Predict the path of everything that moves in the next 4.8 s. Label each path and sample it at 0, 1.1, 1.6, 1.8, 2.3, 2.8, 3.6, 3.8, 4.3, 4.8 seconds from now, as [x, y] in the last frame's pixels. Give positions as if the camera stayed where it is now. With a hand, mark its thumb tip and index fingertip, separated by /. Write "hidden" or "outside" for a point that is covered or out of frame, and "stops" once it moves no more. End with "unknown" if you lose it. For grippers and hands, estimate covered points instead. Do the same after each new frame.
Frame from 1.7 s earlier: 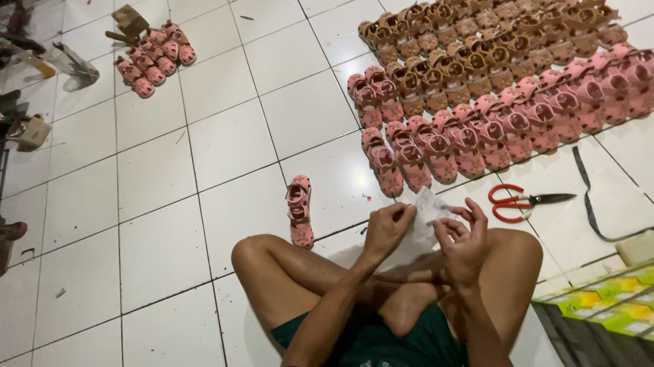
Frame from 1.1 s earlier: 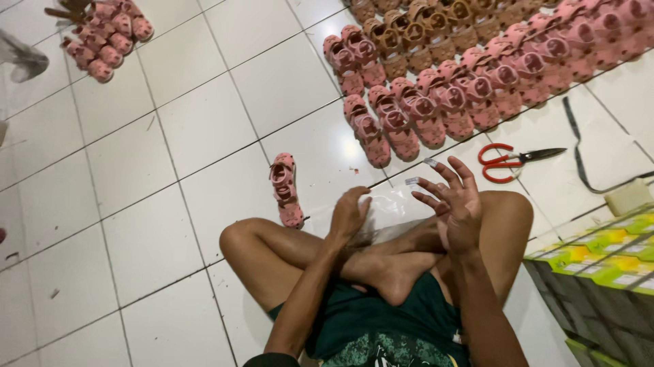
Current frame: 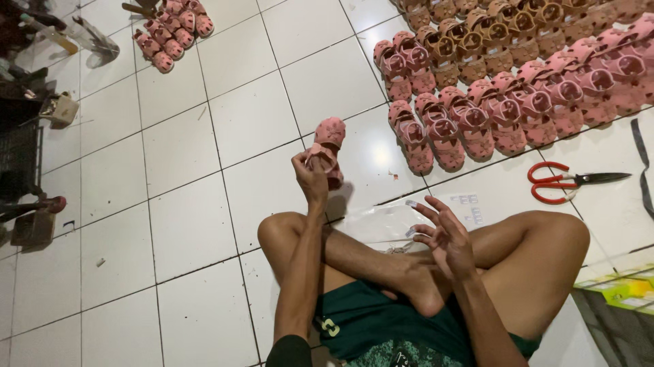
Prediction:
pink toddler sandal: [326, 145] [381, 185] [395, 194] [394, 195] [396, 199] [398, 200] [398, 203] stops
pink toddler sandal: [331, 174] [328, 193] stops
left hand: [311, 149]/[308, 152] [385, 208]/[372, 175] [393, 211]/[385, 179] [392, 221]/[380, 178] [392, 220]/[377, 178] [388, 218]/[381, 182] [390, 215]/[385, 188] [389, 214]/[384, 189] [388, 213]/[385, 189] [390, 225]/[388, 195]
right hand: [445, 213]/[428, 199] [472, 212]/[435, 188] [454, 220]/[433, 180] [452, 223]/[432, 181] [435, 235]/[433, 182] [428, 234]/[433, 184] [424, 239]/[432, 187] [422, 239]/[430, 188] [413, 229]/[440, 187] [420, 228]/[442, 189]

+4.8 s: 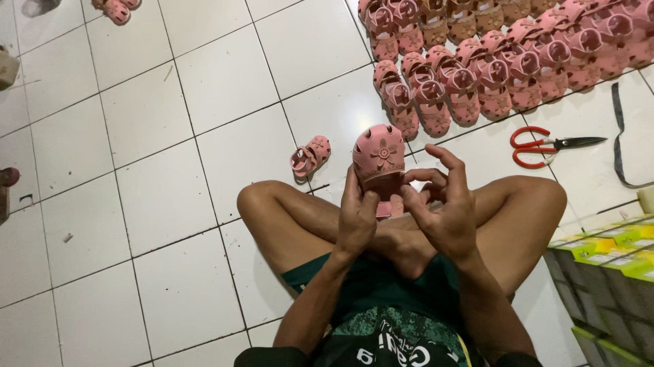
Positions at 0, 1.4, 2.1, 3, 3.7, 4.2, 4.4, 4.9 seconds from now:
pink toddler sandal: [380, 167] [383, 165] [383, 173] [377, 164] [384, 168] [379, 168] [378, 171] [407, 186]
left hand: [374, 190]/[373, 159] [375, 175]/[380, 167] [385, 173]/[385, 158] [356, 161]/[386, 151] [361, 170]/[385, 155] [364, 182]/[368, 160] [365, 189]/[364, 160] [376, 181]/[414, 188]
right hand: [405, 191]/[429, 151] [402, 175]/[434, 155] [419, 182]/[425, 149] [415, 185]/[426, 160] [407, 202]/[412, 186] [413, 203]/[423, 180] [414, 201]/[424, 179] [452, 167]/[432, 146]

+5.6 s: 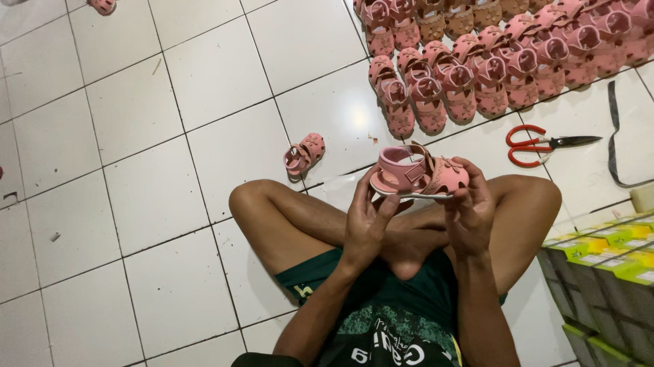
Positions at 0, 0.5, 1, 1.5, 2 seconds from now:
pink toddler sandal: [419, 177] [422, 182] [427, 185] [417, 179] [399, 174]
left hand: [395, 196]/[385, 162] [392, 201]/[386, 168] [382, 203]/[382, 166] [372, 188]/[382, 161] [366, 180]/[373, 158]
right hand: [466, 192]/[457, 160] [468, 206]/[463, 165] [471, 206]/[466, 165] [452, 208]/[460, 167] [426, 192]/[441, 162]

